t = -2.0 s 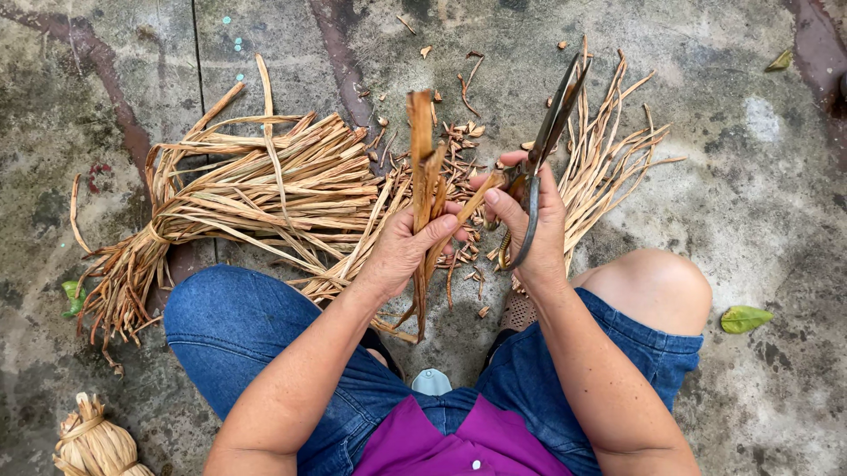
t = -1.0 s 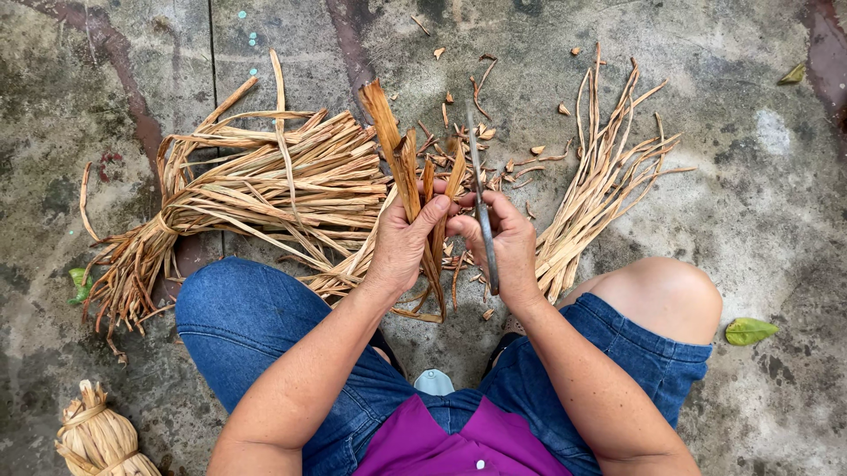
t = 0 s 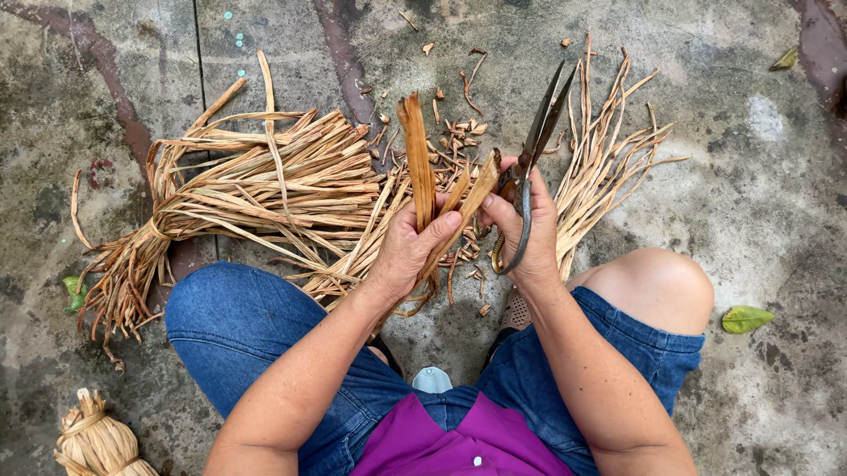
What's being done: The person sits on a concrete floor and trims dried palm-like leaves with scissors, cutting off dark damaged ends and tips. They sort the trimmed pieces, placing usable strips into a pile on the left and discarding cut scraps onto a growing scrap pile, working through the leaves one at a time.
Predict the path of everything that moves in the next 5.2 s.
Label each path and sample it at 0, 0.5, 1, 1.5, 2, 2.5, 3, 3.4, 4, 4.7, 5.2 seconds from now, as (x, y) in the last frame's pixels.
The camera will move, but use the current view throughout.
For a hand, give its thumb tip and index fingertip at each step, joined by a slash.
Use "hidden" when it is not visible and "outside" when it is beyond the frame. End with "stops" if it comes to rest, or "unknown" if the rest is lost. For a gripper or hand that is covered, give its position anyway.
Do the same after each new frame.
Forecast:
large metal scissors: (524, 167) (467, 210) (461, 212) (464, 207) (522, 178) (542, 161) (549, 164) (526, 172) (520, 176) (464, 209) (465, 204)
bunch of dried leaf strips: (429, 227) (408, 218) (409, 220) (413, 223) (446, 212) (447, 231) (393, 219) (446, 225) (441, 235) (414, 226) (415, 222)
left hand: (455, 217)/(459, 205) (424, 198)/(426, 181) (425, 198)/(427, 179) (429, 198)/(433, 182) (462, 220)/(467, 199) (448, 211)/(467, 212) (397, 172)/(403, 175) (468, 229)/(463, 214) (461, 222)/(462, 209) (432, 196)/(432, 180) (425, 194)/(424, 179)
right hand: (482, 197)/(496, 164) (441, 230)/(455, 187) (432, 235)/(444, 197) (440, 224)/(447, 211) (470, 206)/(498, 168) (492, 190)/(512, 160) (495, 189)/(518, 160) (485, 197)/(504, 167) (473, 204)/(493, 166) (435, 238)/(456, 191) (436, 232)/(449, 204)

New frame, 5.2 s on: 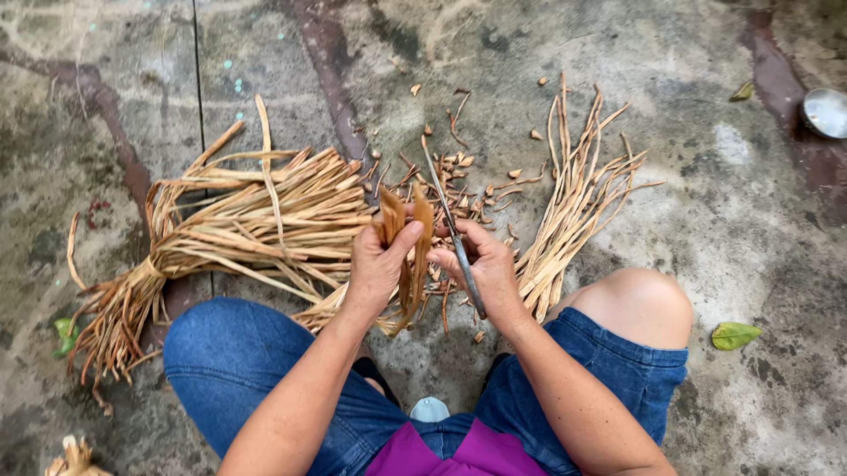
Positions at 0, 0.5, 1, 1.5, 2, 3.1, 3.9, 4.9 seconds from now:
large metal scissors: (454, 233) (436, 247) (536, 210) (532, 212) (507, 222) (600, 200) (511, 220) (483, 221)
bunch of dried leaf strips: (408, 251) (411, 252) (483, 230) (416, 235) (406, 241) (274, 215) (331, 225) (307, 246)
left hand: (416, 225)/(415, 211) (425, 234)/(422, 210) (424, 234)/(465, 241) (253, 177)/(267, 165) (239, 185)/(258, 172) (277, 161)/(296, 140) (350, 224)/(378, 210) (306, 257)/(348, 262)
right hand: (428, 261)/(440, 233) (414, 268)/(422, 217) (478, 226)/(500, 194) (478, 243)/(488, 208) (471, 244)/(474, 215) (558, 202)/(570, 190) (495, 241)/(487, 221) (478, 236)/(461, 226)

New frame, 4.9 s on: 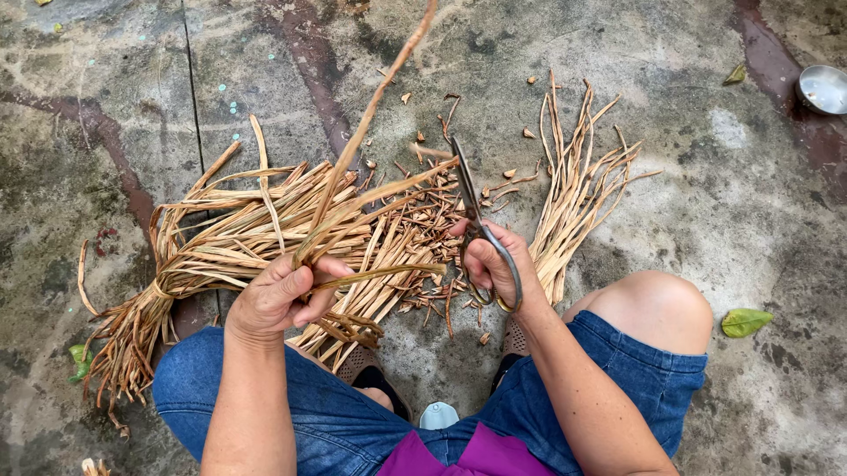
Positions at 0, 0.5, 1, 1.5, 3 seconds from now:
large metal scissors: (475, 225) (441, 248) (462, 231) (502, 218) (495, 198)
bunch of dried leaf strips: (302, 262) (280, 255) (307, 261) (345, 269) (461, 230)
left hand: (302, 273)/(344, 275) (274, 264)/(317, 261) (304, 269)/(346, 268) (351, 279)/(381, 278) (471, 308)/(459, 239)
right hand: (470, 240)/(454, 231) (446, 257)/(428, 252) (455, 239)/(443, 241) (484, 240)/(480, 211) (460, 217)/(469, 198)

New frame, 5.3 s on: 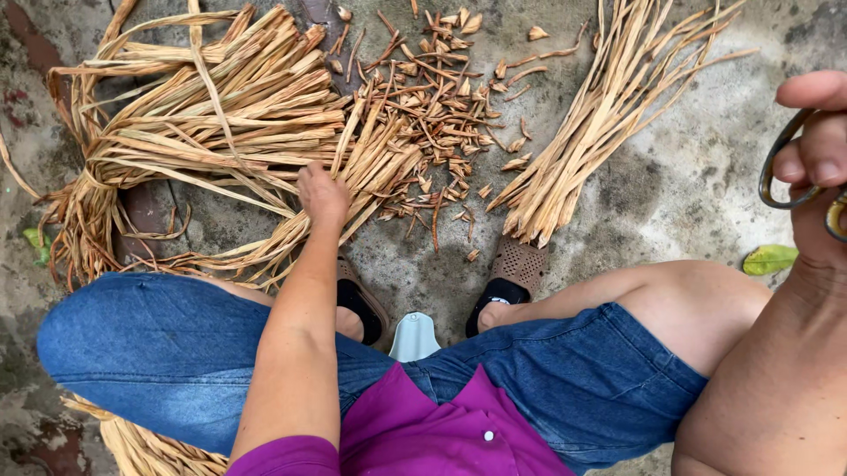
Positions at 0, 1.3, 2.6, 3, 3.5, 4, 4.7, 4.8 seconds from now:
large metal scissors: (810, 165) (561, 66) (495, 94) (483, 97) (432, 173) (420, 167) stops
bunch of dried leaf strips: (311, 205) (282, 110) (394, 198) (389, 195) (348, 178) (352, 181) (351, 181) (355, 187)
left hand: (341, 178)/(319, 161) (303, 104)/(300, 96) (425, 185)/(435, 136) (420, 179)/(429, 156) (352, 135)/(347, 87) (368, 147)/(369, 103) (363, 151)/(367, 109) (370, 157)/(378, 113)
right hand: outside/(818, 99) (518, 88)/(530, 49) (446, 163)/(468, 81) (443, 160)/(470, 75) (405, 222)/(426, 122) (395, 230)/(414, 138) (391, 223)/(399, 162) (389, 226)/(397, 163)

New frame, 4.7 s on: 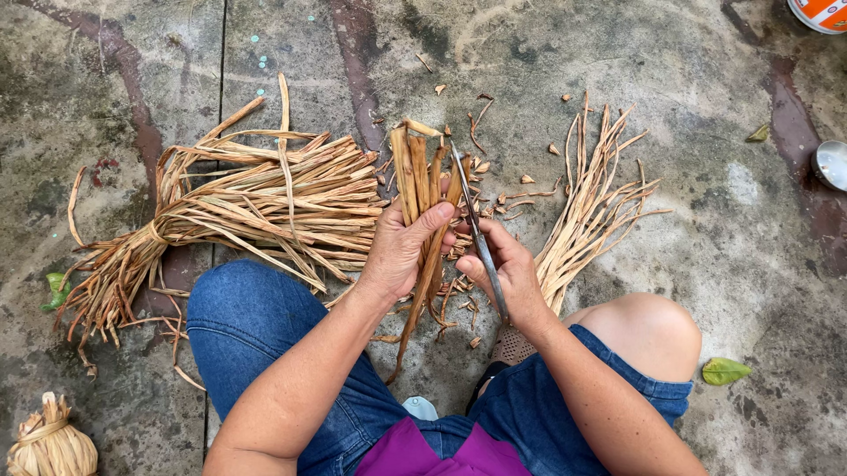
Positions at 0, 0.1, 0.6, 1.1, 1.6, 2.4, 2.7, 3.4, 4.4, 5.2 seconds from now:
large metal scissors: (476, 230) (478, 228) (515, 209) (542, 195) (552, 201) (482, 234) (486, 219) (521, 206) (533, 198) (522, 205)
bunch of dried leaf strips: (427, 231) (430, 236) (431, 237) (456, 258) (453, 260) (429, 243) (430, 243) (456, 253) (446, 253) (447, 254)
left hand: (444, 210)/(446, 188) (449, 213)/(453, 191) (446, 210)/(456, 204) (484, 258)/(494, 254) (476, 250)/(488, 247) (447, 216)/(452, 213) (447, 218)/(456, 218) (484, 252)/(485, 217) (476, 242)/(474, 228) (470, 242)/(471, 225)
right hand: (454, 262)/(460, 224) (454, 262)/(460, 224) (480, 233)/(492, 205) (499, 221)/(520, 188) (508, 226)/(521, 190) (457, 255)/(465, 212) (463, 246)/(468, 219) (482, 227)/(504, 199) (495, 221)/(512, 192) (484, 228)/(504, 193)

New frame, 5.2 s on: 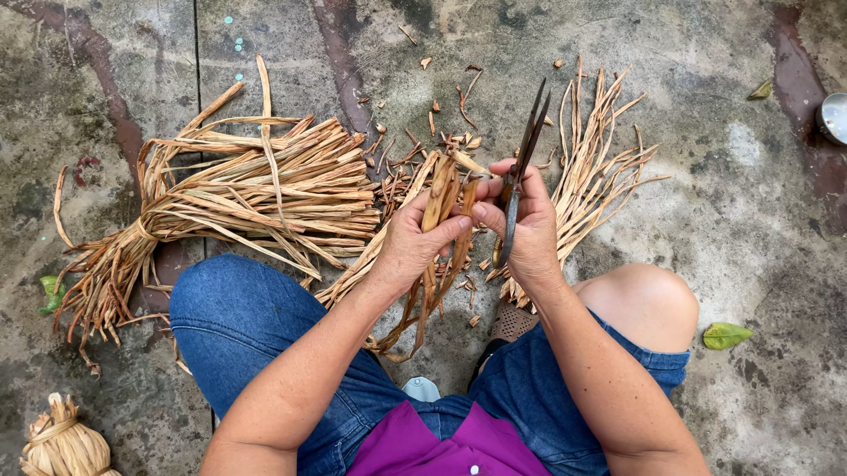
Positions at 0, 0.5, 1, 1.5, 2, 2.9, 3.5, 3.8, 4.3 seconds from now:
large metal scissors: (515, 180) (488, 210) (464, 218) (460, 219) (508, 194) (514, 187) (479, 218) (464, 210) (462, 211)
bunch of dried leaf strips: (439, 235) (421, 224) (415, 223) (417, 223) (421, 224) (436, 240) (420, 228) stops
left hand: (463, 222)/(463, 204) (443, 200)/(437, 185) (435, 195)/(429, 180) (435, 195)/(433, 185) (433, 191)/(437, 183) (462, 218)/(459, 208) (443, 202)/(430, 183) (448, 205)/(433, 188) (446, 199)/(429, 190)
right hand: (476, 207)/(496, 169) (454, 230)/(470, 184) (438, 243)/(449, 199) (437, 243)/(448, 208) (458, 221)/(478, 190) (473, 210)/(493, 184) (446, 237)/(465, 193) (433, 246)/(465, 196) (437, 242)/(466, 204)

